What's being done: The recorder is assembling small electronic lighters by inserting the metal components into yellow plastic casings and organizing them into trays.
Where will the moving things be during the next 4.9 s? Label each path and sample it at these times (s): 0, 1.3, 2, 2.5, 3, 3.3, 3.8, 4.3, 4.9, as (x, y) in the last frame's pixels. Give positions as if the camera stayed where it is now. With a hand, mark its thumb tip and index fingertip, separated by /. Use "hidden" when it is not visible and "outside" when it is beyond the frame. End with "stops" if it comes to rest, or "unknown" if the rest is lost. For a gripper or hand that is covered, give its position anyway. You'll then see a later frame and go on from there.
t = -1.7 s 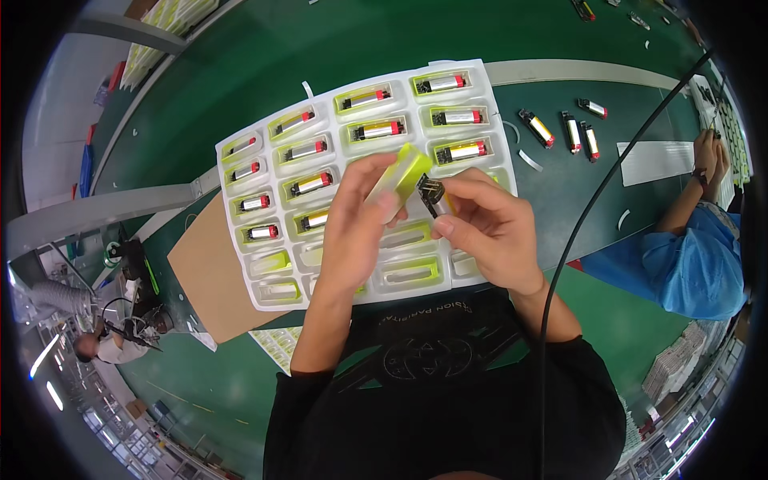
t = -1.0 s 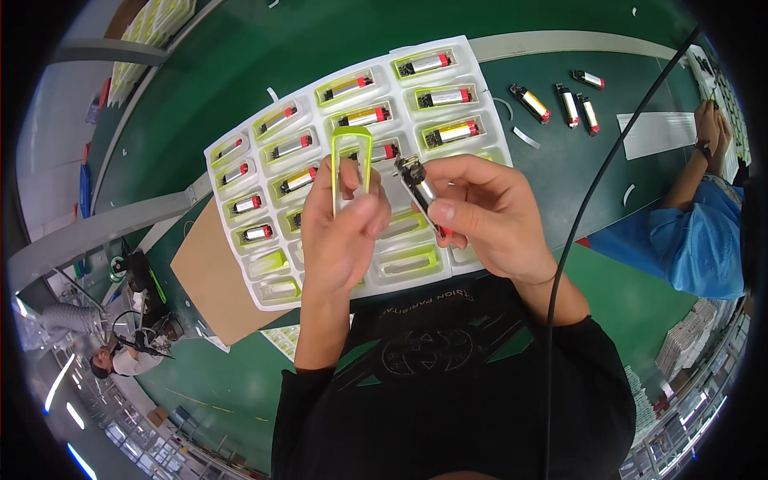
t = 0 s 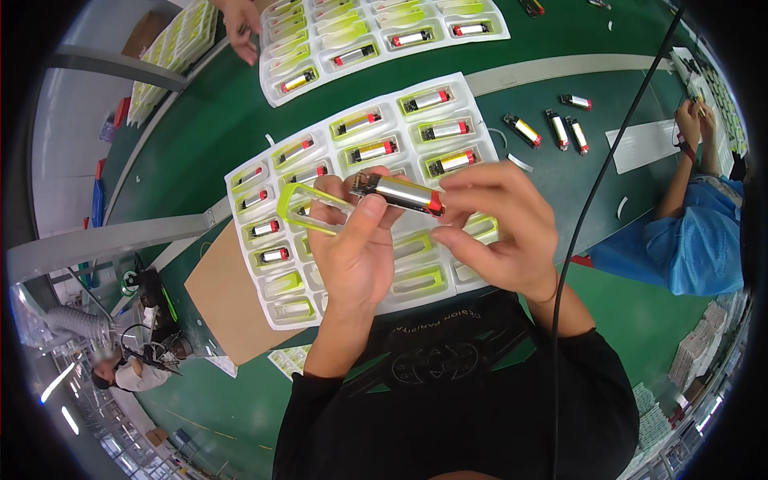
yellow-green translucent casing: (317, 210) (322, 228) (343, 307) (298, 290) (337, 252) (353, 283) (354, 319) (365, 301) (324, 215)
silver battery component with red cap: (400, 193) (407, 231) (428, 235) (430, 248) (435, 244) (438, 246) (433, 257) (438, 253) (462, 214)
left hand: (376, 201)/(342, 196) (393, 244)/(344, 211) (405, 248)/(336, 254) (387, 268)/(316, 241) (384, 258)/(364, 230) (399, 260)/(374, 236) (405, 255)/(379, 258) (396, 247)/(379, 238) (268, 215)/(335, 220)
right hand: (441, 227)/(448, 196) (444, 257)/(440, 232) (444, 253)/(449, 216) (446, 271)/(446, 229) (451, 268)/(451, 224) (450, 269)/(455, 226) (451, 276)/(459, 239) (455, 273)/(469, 236) (468, 237)/(482, 199)

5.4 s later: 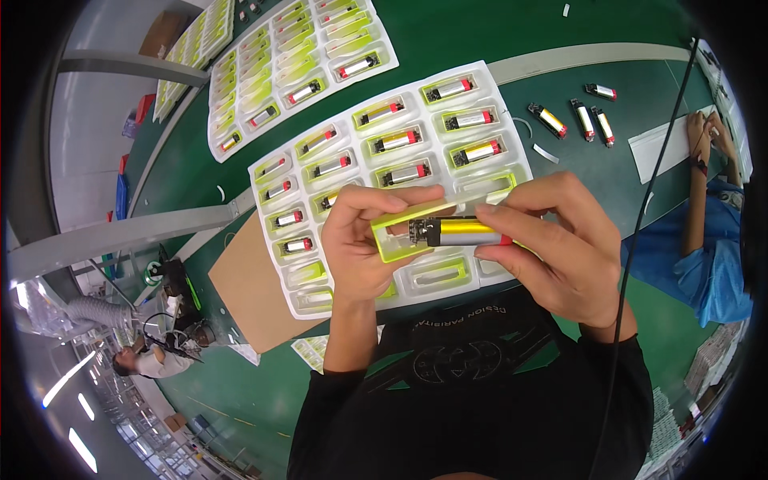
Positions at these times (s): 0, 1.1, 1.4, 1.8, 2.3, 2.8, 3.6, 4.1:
yellow-green translucent casing: (420, 230) (427, 224) (435, 219) (432, 205) (432, 242) (412, 212) (413, 204) (413, 204)
silver battery component with red cap: (461, 233) (433, 220) (432, 217) (438, 209) (425, 213) (415, 216) (415, 204) (415, 204)
left hand: (429, 249)/(397, 207) (428, 230)/(404, 206) (432, 229)/(414, 198) (421, 215)/(413, 191) (428, 255)/(428, 232) (404, 221)/(397, 212) (406, 262)/(403, 248) (456, 282)/(460, 281)
right hand: (489, 260)/(485, 210) (462, 232)/(447, 181) (458, 213)/(459, 185) (446, 215)/(454, 193) (449, 255)/(451, 232) (446, 207)/(439, 190) (552, 81)/(550, 71) outside

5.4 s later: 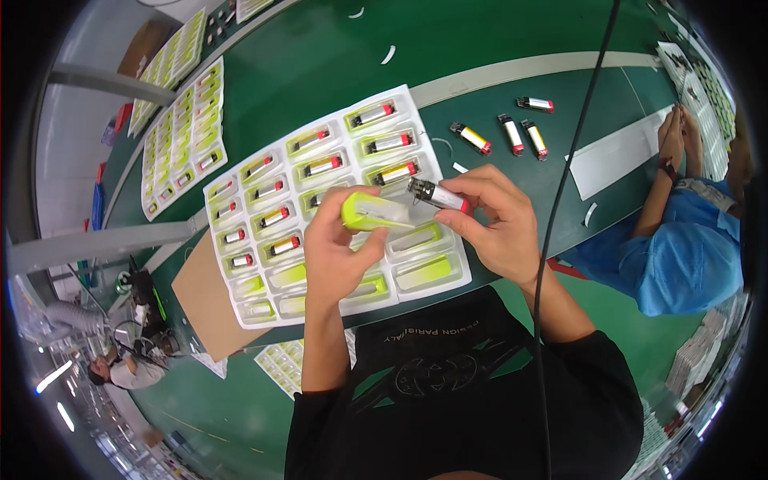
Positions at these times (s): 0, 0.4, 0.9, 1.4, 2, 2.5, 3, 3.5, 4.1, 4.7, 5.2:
yellow-green translucent casing: (377, 212) (321, 267) (269, 266) (258, 251) (276, 274) (274, 279) (276, 275) (292, 255) (317, 248) (321, 253) (331, 233)
silver battery component with red cap: (439, 196) (268, 263) (178, 264) (196, 245) (214, 250) (212, 260) (211, 258) (198, 249) (169, 253) (174, 256) (243, 248)
left hand: (388, 235)/(372, 207) (328, 274)/(326, 272) (310, 261)/(294, 234) (284, 237)/(279, 220) (279, 249)/(275, 235) (278, 260)/(276, 240) (279, 262)/(280, 237) (287, 262)/(280, 202) (347, 261)/(313, 227) (357, 264)/(319, 231) (330, 246)/(331, 218)
right hand: (443, 222)/(445, 189) (390, 254)/(379, 219) (337, 267)/(320, 235) (323, 260)/(310, 221) (347, 258)/(325, 220) (347, 268)/(328, 236) (366, 280)/(338, 253) (369, 255)/(350, 218) (382, 256)/(355, 225) (362, 255)/(336, 221) (350, 244)/(350, 217)

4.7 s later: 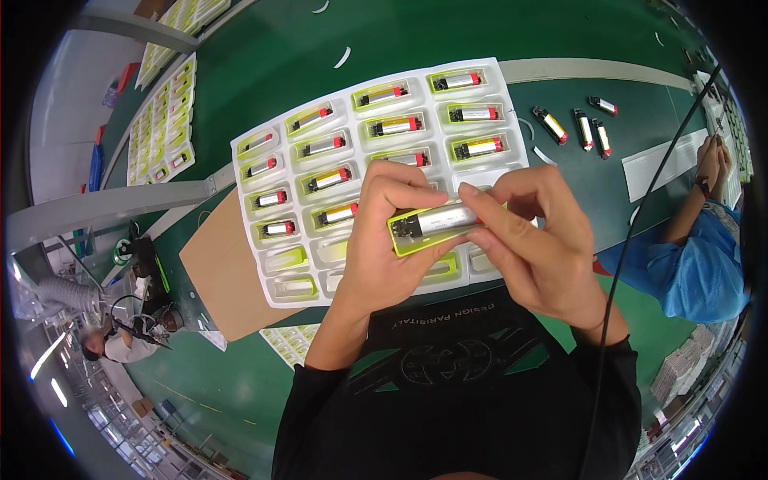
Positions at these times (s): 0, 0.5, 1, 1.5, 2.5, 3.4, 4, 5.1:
yellow-green translucent casing: (432, 226) (437, 202) (448, 199) (459, 243) (489, 185) hidden hidden (484, 158)
silver battery component with red cap: (437, 222) (444, 212) hidden hidden (493, 184) hidden hidden (486, 158)
silver battery component with red cap: (550, 125) (550, 125) (550, 125) (550, 125) (545, 123) (489, 198) (485, 199) (477, 200)
left hand: (466, 240)/(436, 199) (430, 218)/(431, 186) (434, 214)/(437, 190) (446, 250)/(452, 229) (481, 193)/(483, 182) (465, 210)/(460, 169) (445, 207)/(444, 162) (344, 240)/(337, 216)
right hand: (482, 232)/(473, 189) (460, 217)/(456, 187) (456, 218)/(461, 195) (468, 252)/(473, 232) (550, 131)/(556, 116) (485, 225)/(486, 174) (482, 229)/(493, 181) (477, 216)/(476, 182)

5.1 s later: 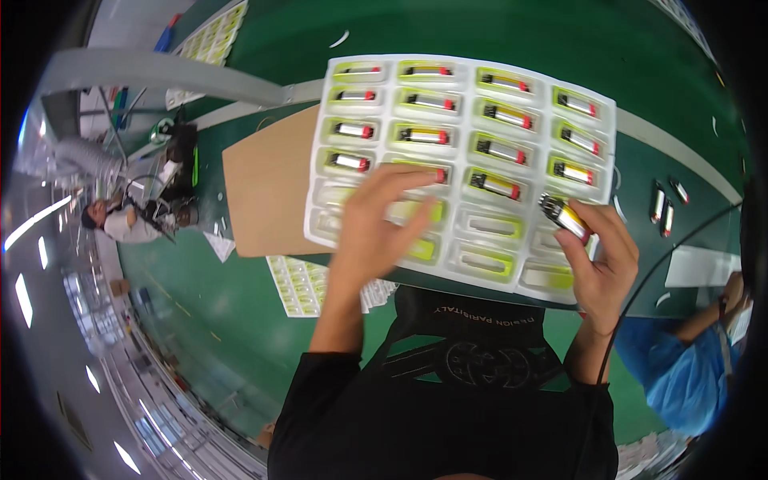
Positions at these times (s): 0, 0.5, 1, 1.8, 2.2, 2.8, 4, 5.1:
yellow-green translucent casing: (340, 193) (354, 199) (434, 227) (455, 190) (525, 226) (509, 242) (543, 214) (490, 252)
silver battery component with red cap: (565, 218) (522, 213) (487, 230) (509, 243) (553, 243) (510, 246) hidden hidden
left hand: (421, 202)/(427, 175) (344, 205)/(345, 196) (444, 222)/(435, 210) (446, 217)/(425, 169) (501, 246)/(492, 206) (484, 254)/(477, 217) (524, 212)/(530, 195) (462, 263)/(480, 239)
right hand: (558, 234)/(573, 203) (526, 230)/(532, 198) (499, 252)/(503, 217) (508, 252)/(512, 219) (554, 252)/(565, 222) (535, 255)/(536, 222) (548, 232)/(557, 218) (491, 278)/(500, 248)

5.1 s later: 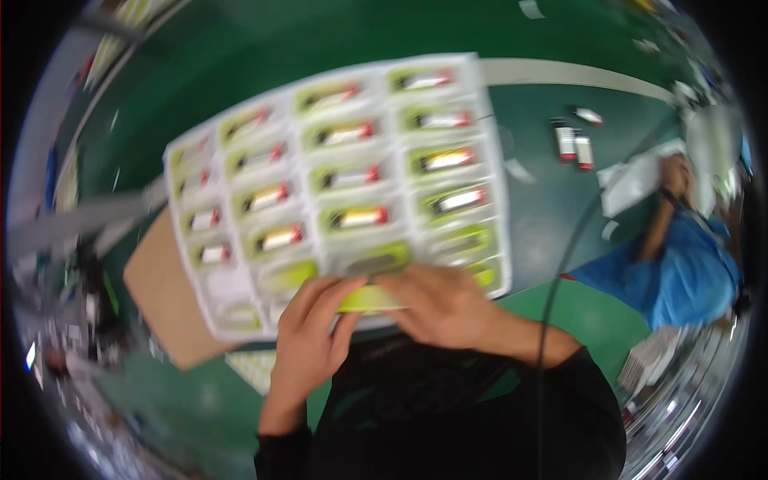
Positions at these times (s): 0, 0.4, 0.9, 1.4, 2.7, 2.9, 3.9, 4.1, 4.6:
yellow-green translucent casing: (370, 298) (302, 335) (223, 292) (215, 290) (220, 294) stops
yellow-green translucent casing: (288, 276) (288, 276) (288, 276) (288, 276) (313, 208) (313, 226) (342, 217) (345, 202) (377, 208)
silver battery component with red cap: (583, 149) (583, 149) (583, 149) hidden (400, 192) (400, 210) (419, 188) (396, 205) (392, 201)
left hand: (353, 315)/(356, 286) (283, 338)/(275, 312) (208, 299)/(204, 287) (219, 292)/(204, 280) (365, 212)/(351, 157) (367, 231)/(353, 183) (348, 214)/(324, 131) (344, 204)/(311, 131) (387, 230)/(348, 185)
right hand: (389, 318)/(383, 286) (351, 340)/(335, 310) (534, 185)/(530, 169) (588, 145)/(595, 135) (438, 183)/(371, 178) (417, 215)/(385, 200) (415, 229)/(402, 169) (401, 236)/(389, 181) (413, 217)/(404, 173)

